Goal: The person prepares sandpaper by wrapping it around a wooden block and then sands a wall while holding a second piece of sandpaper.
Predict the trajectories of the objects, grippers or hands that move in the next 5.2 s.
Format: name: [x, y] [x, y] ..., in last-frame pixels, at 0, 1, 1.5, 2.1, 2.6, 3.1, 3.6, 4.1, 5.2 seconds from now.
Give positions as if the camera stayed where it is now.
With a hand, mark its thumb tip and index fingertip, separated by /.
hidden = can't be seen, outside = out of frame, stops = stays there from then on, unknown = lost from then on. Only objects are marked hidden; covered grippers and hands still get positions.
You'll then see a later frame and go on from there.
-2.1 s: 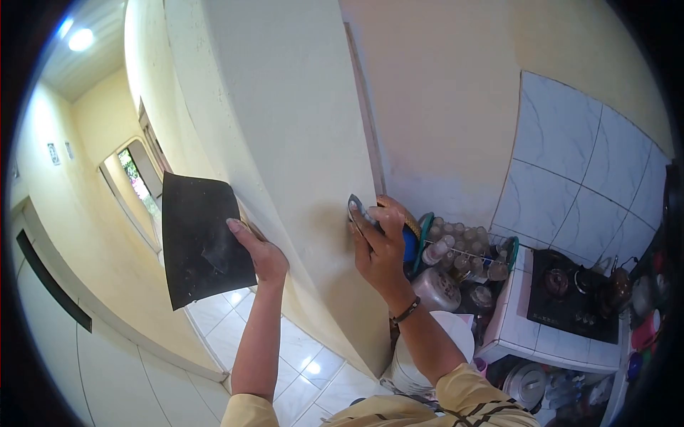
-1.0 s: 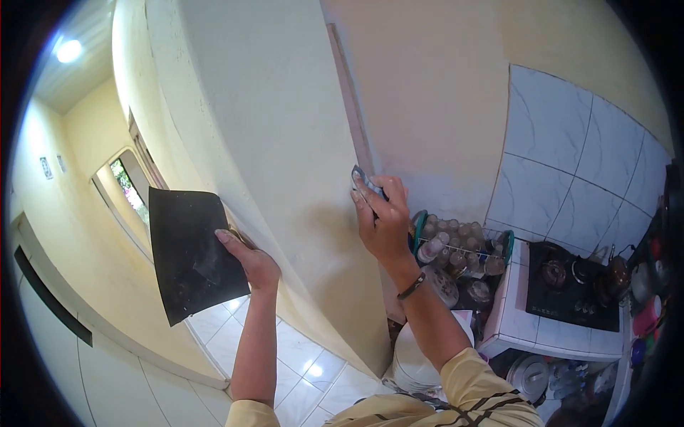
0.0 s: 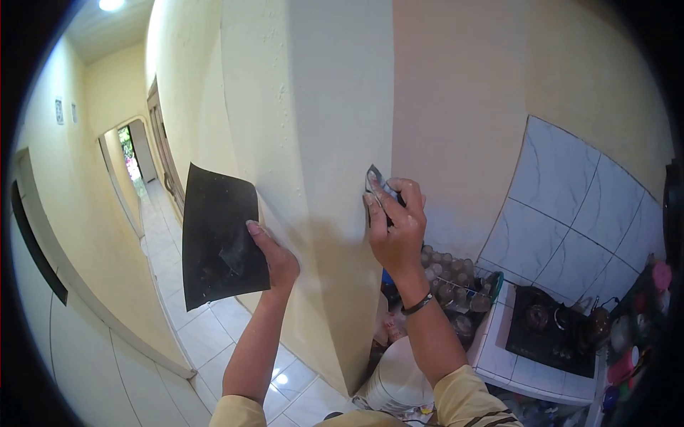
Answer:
large black sandpaper sheet: [222, 237] [219, 239] [217, 240] [210, 243] [206, 242] [203, 241] stops
small folded sandpaper piece: [377, 186] [374, 194] [364, 202] [363, 205] [380, 187] [361, 213] [361, 227] [362, 217] [360, 225]
right hand: [371, 200]/[372, 182] [370, 210]/[372, 191] [360, 219]/[359, 199] [359, 222]/[358, 203] [374, 205]/[377, 182] [357, 233]/[360, 210] [358, 247]/[358, 225] [358, 238]/[359, 216] [355, 246]/[357, 223]

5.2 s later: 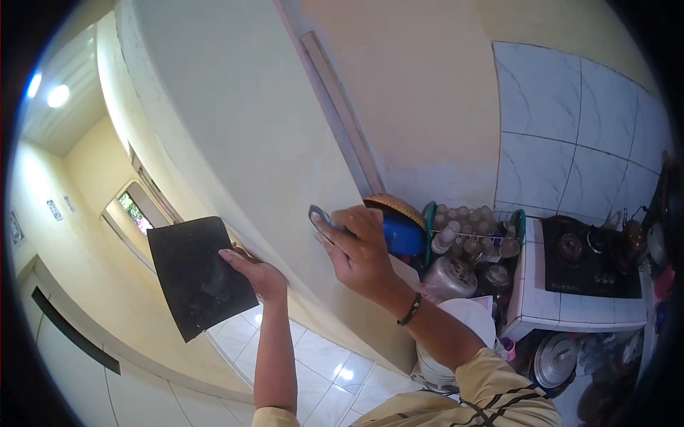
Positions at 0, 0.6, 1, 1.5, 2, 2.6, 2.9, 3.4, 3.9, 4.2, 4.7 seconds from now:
small folded sandpaper piece: [323, 221] [322, 199] [317, 148] [314, 161] [316, 170] [317, 169] [316, 167] [313, 150] [316, 162] [319, 160] [313, 155]
left hand: [231, 250]/[216, 248] [237, 246]/[216, 246] [252, 244]/[221, 251] [231, 253]/[222, 247] [236, 253]/[225, 247] [238, 247]/[223, 250] [241, 250]/[221, 250] [247, 245]/[223, 250] [244, 245]/[222, 249] [230, 253]/[229, 243] [236, 254]/[218, 252]
right hand: [326, 242]/[317, 220] [324, 219]/[315, 200] [321, 171]/[310, 151] [319, 182]/[309, 163] [318, 187]/[313, 172] [319, 188]/[313, 171] [318, 184]/[313, 169] [318, 169]/[310, 152] [324, 182]/[314, 167] [331, 178]/[316, 162] [332, 173]/[311, 156]

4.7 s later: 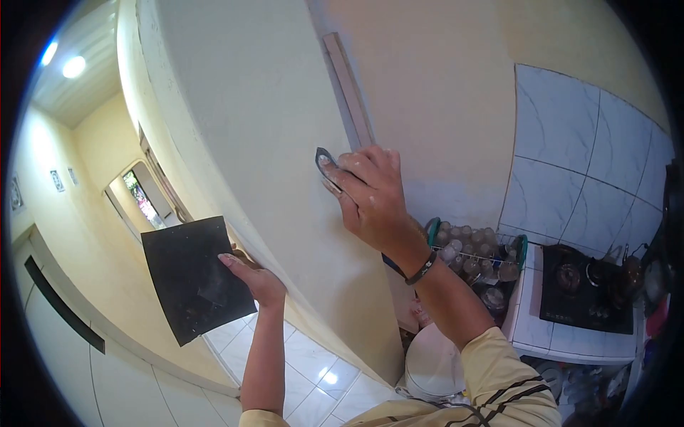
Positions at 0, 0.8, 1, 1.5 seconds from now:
left hand: [236, 255]/[217, 249] [240, 253]/[215, 252] [234, 250]/[219, 248] [250, 247]/[220, 250]
right hand: [345, 186]/[326, 166] [341, 200]/[325, 179] [334, 180]/[322, 159] [329, 194]/[324, 178]

